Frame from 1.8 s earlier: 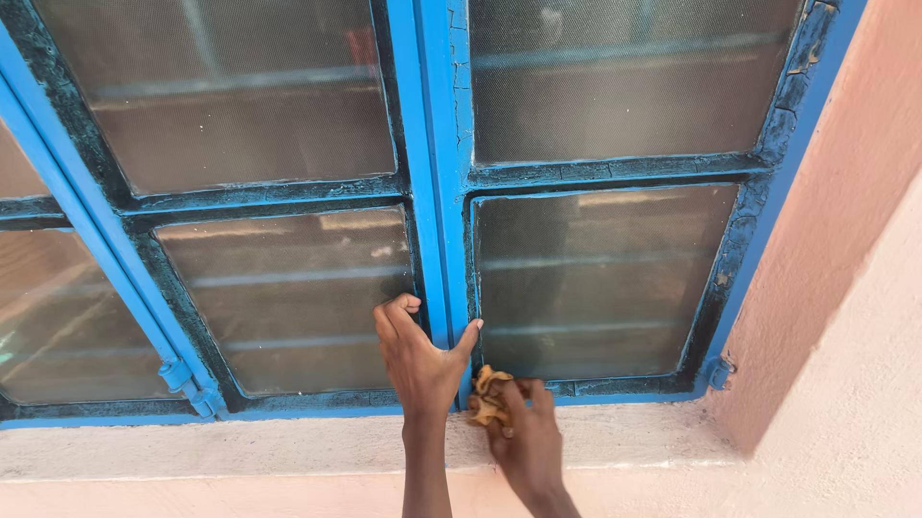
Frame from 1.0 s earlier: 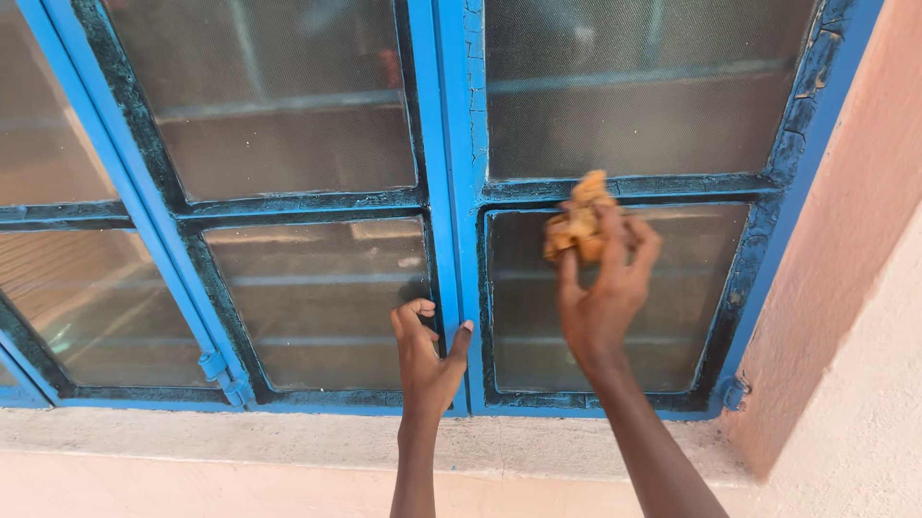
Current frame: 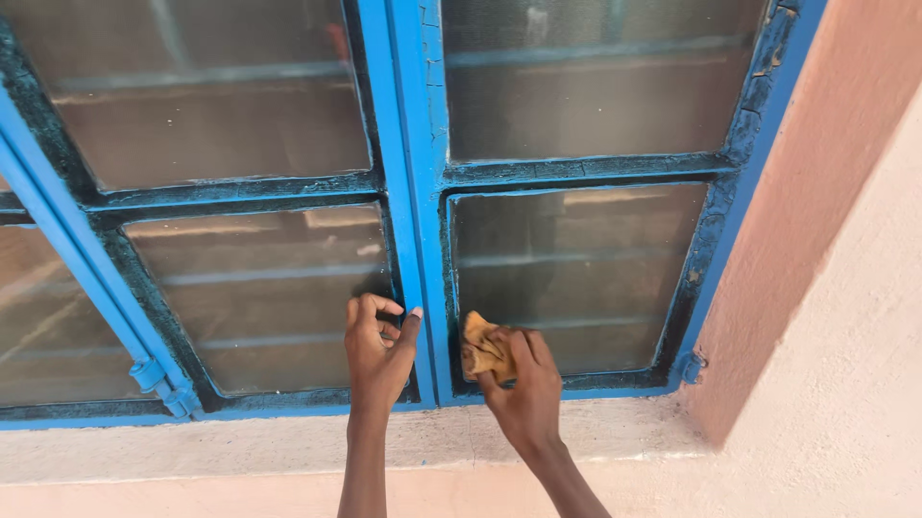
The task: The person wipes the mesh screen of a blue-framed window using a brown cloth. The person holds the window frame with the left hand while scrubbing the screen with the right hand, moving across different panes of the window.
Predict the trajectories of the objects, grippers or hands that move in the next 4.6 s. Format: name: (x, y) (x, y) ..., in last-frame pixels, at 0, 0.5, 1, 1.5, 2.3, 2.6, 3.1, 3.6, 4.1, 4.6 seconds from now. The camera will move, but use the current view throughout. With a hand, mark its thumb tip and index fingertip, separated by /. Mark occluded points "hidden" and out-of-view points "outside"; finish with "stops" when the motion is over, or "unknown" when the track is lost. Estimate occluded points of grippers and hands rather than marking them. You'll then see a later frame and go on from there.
brown cloth: (487, 350) (309, 281) (313, 249) (339, 243) (274, 243) (163, 267) (313, 255) (287, 260) (273, 233) (342, 228)
left hand: (422, 310)/(404, 315) (302, 279)/(298, 266) (283, 249)/(273, 225) (355, 245)/(322, 229) (287, 243)/(261, 227) (148, 261)/(123, 258) (320, 253)/(296, 234) (297, 255)/(269, 241) (269, 222)/(240, 211) (374, 240)/(346, 223)
right hand: (483, 368)/(498, 337) (428, 232)/(429, 202) (470, 183)/(458, 187) (473, 189)/(462, 190) (468, 188)/(466, 177) (464, 186)/(461, 176) (463, 198)/(460, 180) (456, 218)/(450, 214) (451, 221)/(453, 222) (451, 222)/(451, 222)

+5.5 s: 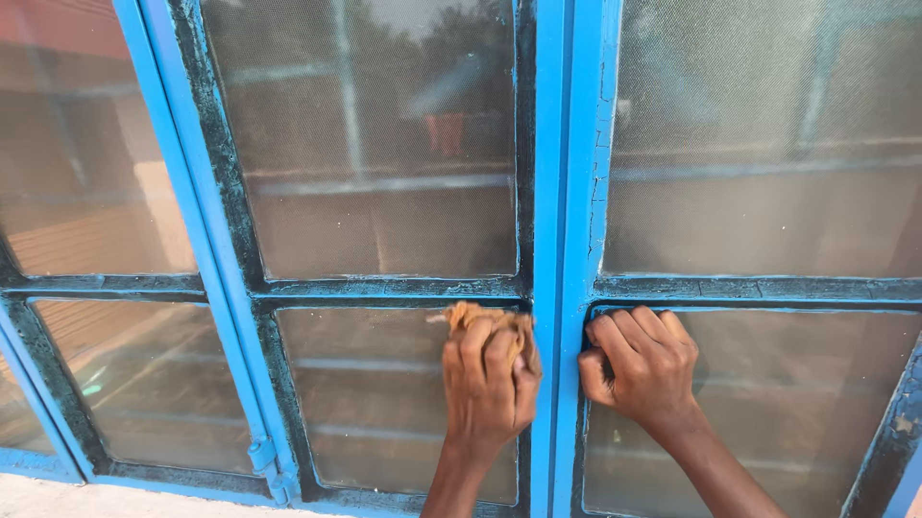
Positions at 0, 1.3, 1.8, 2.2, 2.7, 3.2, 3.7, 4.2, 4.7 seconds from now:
brown cloth: (494, 331) (411, 357) (400, 234) (458, 203) (450, 210) (444, 214) (379, 199) (337, 184) (360, 132)
left hand: (518, 355)/(511, 329) (414, 366)/(385, 339) (415, 245)/(384, 217) (475, 205)/(453, 174) (458, 235)/(445, 197) (452, 234)/(438, 195) (395, 201)/(355, 171) (340, 179)/(312, 161) (371, 127)/(333, 103)
right hand: (603, 338)/(603, 341) (599, 337)/(600, 340) (605, 340)/(601, 338) (646, 188)/(662, 150) (633, 186)/(651, 169) (624, 212)/(635, 207) stops

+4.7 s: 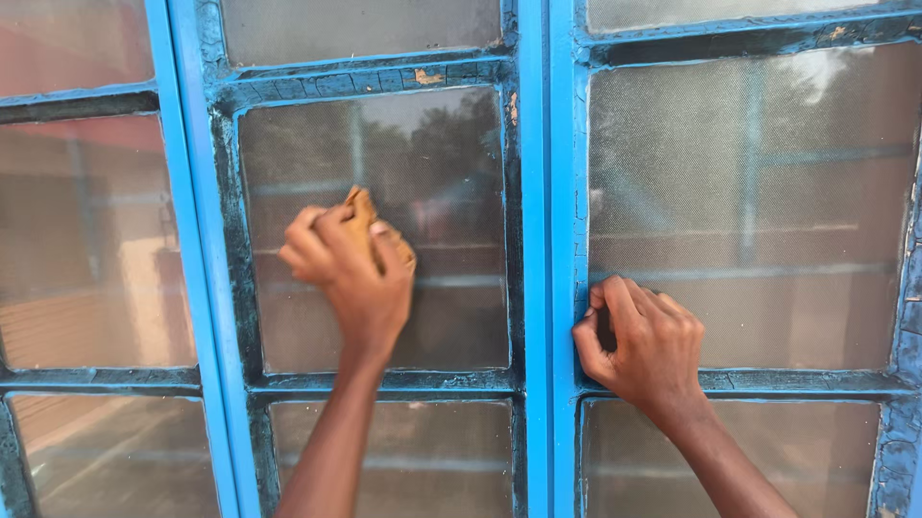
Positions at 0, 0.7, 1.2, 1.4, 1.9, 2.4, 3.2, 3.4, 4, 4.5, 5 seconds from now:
brown cloth: (367, 233) (516, 335) (622, 254) (675, 216) (668, 203) (634, 274) (717, 186) (641, 244) (826, 245) (774, 205) (704, 314)
left hand: (377, 229)/(347, 209) (502, 339)/(498, 264) (464, 261)/(446, 199) (481, 248)/(463, 174) (479, 249)/(463, 178) (477, 246)/(463, 180) stops
right hand: (596, 308)/(600, 305) (529, 359)/(534, 284) (615, 269)/(645, 221) (662, 240)/(652, 217) (657, 212)/(678, 174) (644, 280)/(651, 257) (714, 177)/(729, 160) (636, 245)/(649, 227) (827, 238)/(826, 219) (772, 207)/(762, 202) (647, 341)/(637, 334)

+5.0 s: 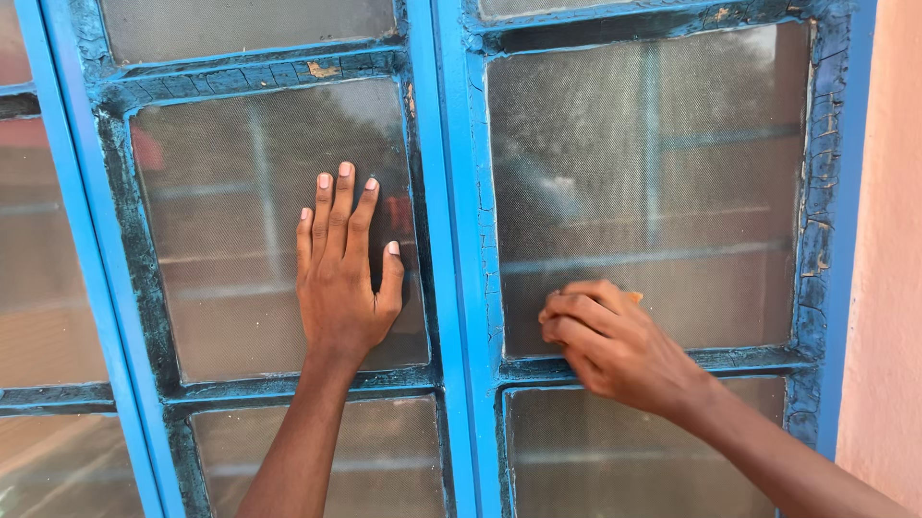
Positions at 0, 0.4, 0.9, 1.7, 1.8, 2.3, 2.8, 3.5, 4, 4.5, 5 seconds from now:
brown cloth: (612, 302) (618, 198) (522, 313) (677, 262) (676, 254) (692, 256) (659, 275) (629, 299) (630, 299) (663, 265) (669, 266)
left hand: (387, 249)/(371, 183) (384, 249)/(367, 182) (388, 251)/(372, 188) (383, 268)/(364, 209) (382, 271)/(362, 212) (385, 274)/(367, 215) stops
right hand: (563, 333)/(551, 327) (612, 185)/(603, 181) (520, 323)/(511, 310) (684, 251)/(679, 246) (685, 252)/(678, 247) (704, 251)/(698, 251) (667, 266)/(669, 262) (644, 290)/(646, 279) (627, 289)/(630, 275) (660, 258)/(668, 251) (668, 255)/(679, 252)

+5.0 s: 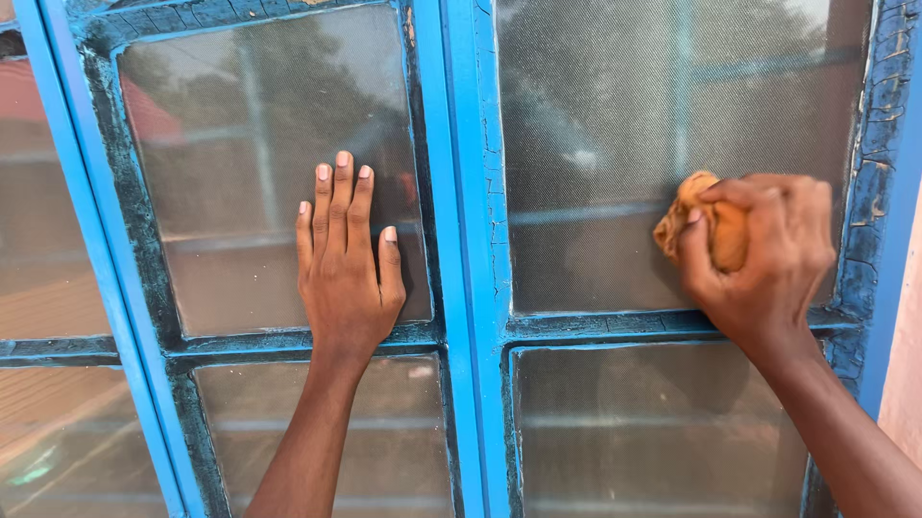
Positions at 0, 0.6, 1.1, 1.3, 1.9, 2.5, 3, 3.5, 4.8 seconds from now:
brown cloth: (702, 224) (717, 214) (620, 290) (621, 276) (624, 282) (617, 219) (503, 251) (295, 193) (289, 207)
left hand: (384, 232)/(364, 171) (384, 230)/(363, 169) (382, 232)/(362, 171) (382, 232)/(362, 171) (383, 231)/(362, 170) (378, 232)/(357, 172) (379, 239)/(358, 175) (277, 219)/(286, 185) (330, 187)/(306, 135)
right hand: (701, 212)/(714, 208) (716, 201)/(733, 195) (607, 294)/(608, 260) (600, 289)/(609, 254) (611, 291)/(616, 257) (603, 213)/(598, 188) (502, 254)/(486, 241) (314, 220)/(305, 169) (416, 118)/(399, 103)

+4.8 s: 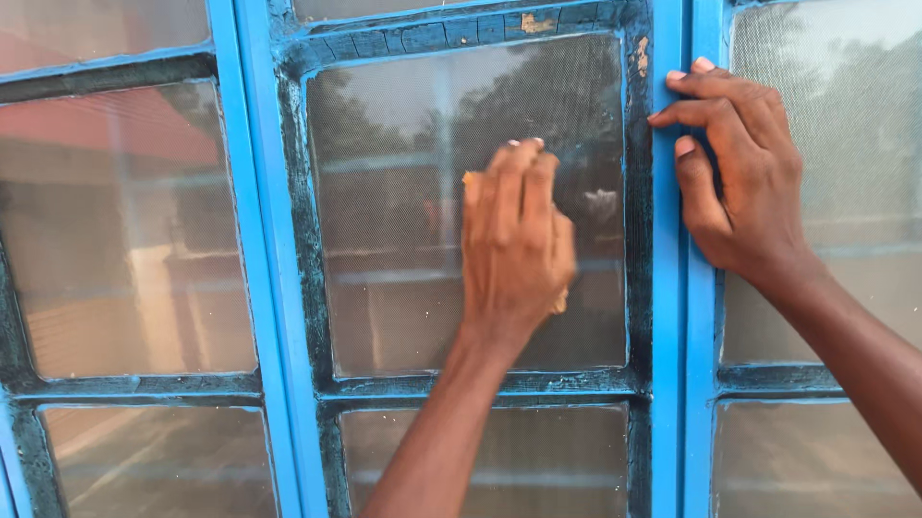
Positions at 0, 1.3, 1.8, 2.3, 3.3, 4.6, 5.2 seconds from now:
brown cloth: (511, 230) (637, 217) (519, 92) (525, 118) (324, 135) (330, 143) (623, 124)
left hand: (557, 211)/(555, 155) (620, 251)/(649, 202) (523, 126)/(532, 81) (529, 156)/(529, 106) (323, 158)/(274, 73) (323, 160)/(312, 73) (599, 163)/(640, 98)
right hand: (692, 143)/(667, 127) (702, 142)/(675, 131) (703, 136)/(673, 134) (714, 137)/(686, 124) (701, 147)/(677, 131) (721, 134)/(690, 125) (725, 135)/(692, 124)

